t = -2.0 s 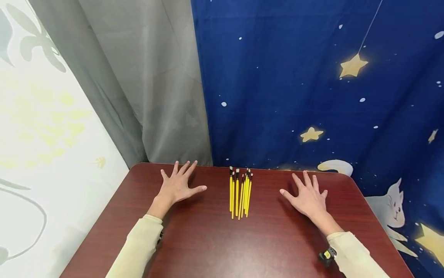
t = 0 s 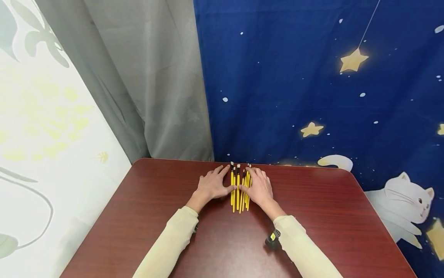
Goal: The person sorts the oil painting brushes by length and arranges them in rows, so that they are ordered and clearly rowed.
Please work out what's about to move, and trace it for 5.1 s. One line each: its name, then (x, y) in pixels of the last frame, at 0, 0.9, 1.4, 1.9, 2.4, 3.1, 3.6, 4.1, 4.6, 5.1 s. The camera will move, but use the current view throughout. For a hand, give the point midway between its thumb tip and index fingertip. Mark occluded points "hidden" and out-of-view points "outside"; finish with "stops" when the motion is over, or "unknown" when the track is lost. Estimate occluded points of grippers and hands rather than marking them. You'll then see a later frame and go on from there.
thick yellow paintbrush: (232, 184) (232, 184) (232, 184) (231, 183) (230, 183) (220, 182) (206, 182) (202, 182) (204, 182) (206, 182)
thick yellow paintbrush: (238, 188) (238, 188) (238, 187) (238, 186) (238, 186) (233, 182) (223, 181) (215, 185) stops
left hand: (228, 176) (225, 179) (227, 180) (227, 179) (226, 179) (216, 179) (203, 178) stops
right hand: (238, 177) (235, 185) (235, 188) (236, 188) (235, 188) (231, 184) (221, 183) (213, 186) stops

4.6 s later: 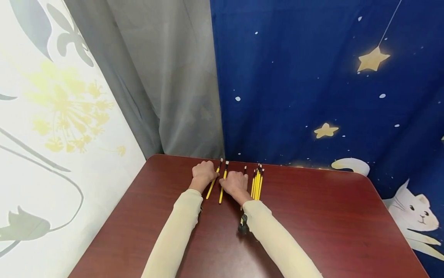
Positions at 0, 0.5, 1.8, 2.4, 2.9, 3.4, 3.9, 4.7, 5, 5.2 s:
left hand: (211, 175) (212, 176) (210, 175) (211, 176) (210, 175) (209, 175) (209, 173) (221, 169) (230, 170) (236, 173)
right hand: (221, 183) (221, 182) (218, 182) (216, 182) (216, 181) (215, 182) (218, 179) (251, 175) (258, 175) (260, 177)

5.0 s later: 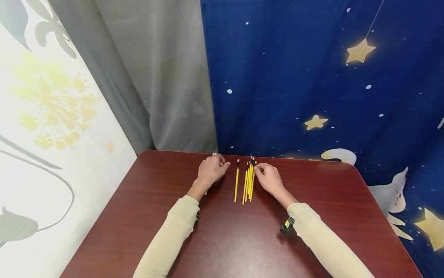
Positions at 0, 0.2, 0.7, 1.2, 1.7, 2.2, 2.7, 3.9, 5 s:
left hand: (223, 164) (229, 166) (235, 176) (234, 179) (232, 177) (233, 176) (233, 176) (234, 178) (237, 174)

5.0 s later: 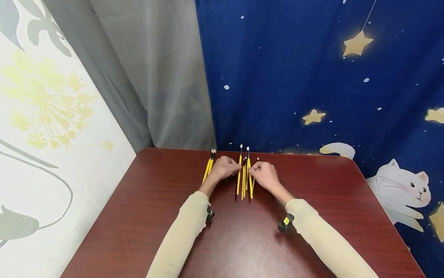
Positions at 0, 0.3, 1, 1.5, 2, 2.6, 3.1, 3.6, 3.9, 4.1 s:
long yellow paintbrush: (239, 170) (243, 172) (245, 176) (244, 187) (238, 202) (238, 219) (239, 229) (241, 230) (243, 233) (244, 233)
long yellow paintbrush: (250, 172) (253, 175) (254, 179) (252, 188) (253, 203) (255, 222) (254, 231) (250, 233) stops
left hand: (235, 170) (238, 173) (240, 177) (239, 187) (234, 200) (234, 216) (234, 228) (234, 229) (238, 231) (238, 231)
right hand: (247, 171) (250, 173) (251, 177) (250, 187) (250, 201) (253, 221) (252, 230) (248, 232) stops

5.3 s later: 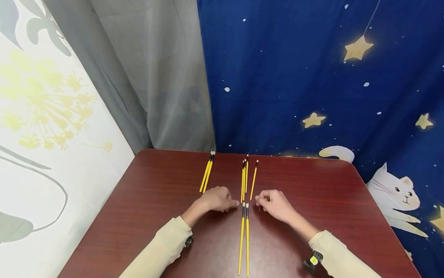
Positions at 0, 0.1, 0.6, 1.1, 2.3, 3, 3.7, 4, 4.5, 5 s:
thin yellow paintbrush: (243, 181) (243, 181) (243, 181) (243, 181) (241, 181) (241, 181) (240, 179) (241, 173) stops
thin yellow paintbrush: (244, 180) (244, 180) (244, 180) (244, 180) (244, 179) (245, 178) (245, 176) (247, 170) stops
left hand: (229, 208) (229, 203) (235, 182) (236, 179) (235, 180) (237, 180) (237, 178) (235, 173) stops
right hand: (254, 203) (255, 198) (248, 182) (243, 176) (243, 174) (245, 174) (244, 174) (245, 169) stops

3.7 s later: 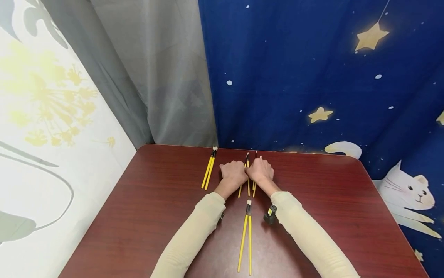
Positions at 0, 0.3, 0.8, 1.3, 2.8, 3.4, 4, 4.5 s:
thin yellow paintbrush: (243, 177) (244, 171) (246, 165) (246, 168) stops
left hand: (239, 175) (238, 170) (240, 166) (240, 167) (246, 167) (249, 171) stops
right hand: (246, 171) (248, 166) (249, 164) (250, 163) (258, 165) (257, 169) (259, 168) (256, 163)

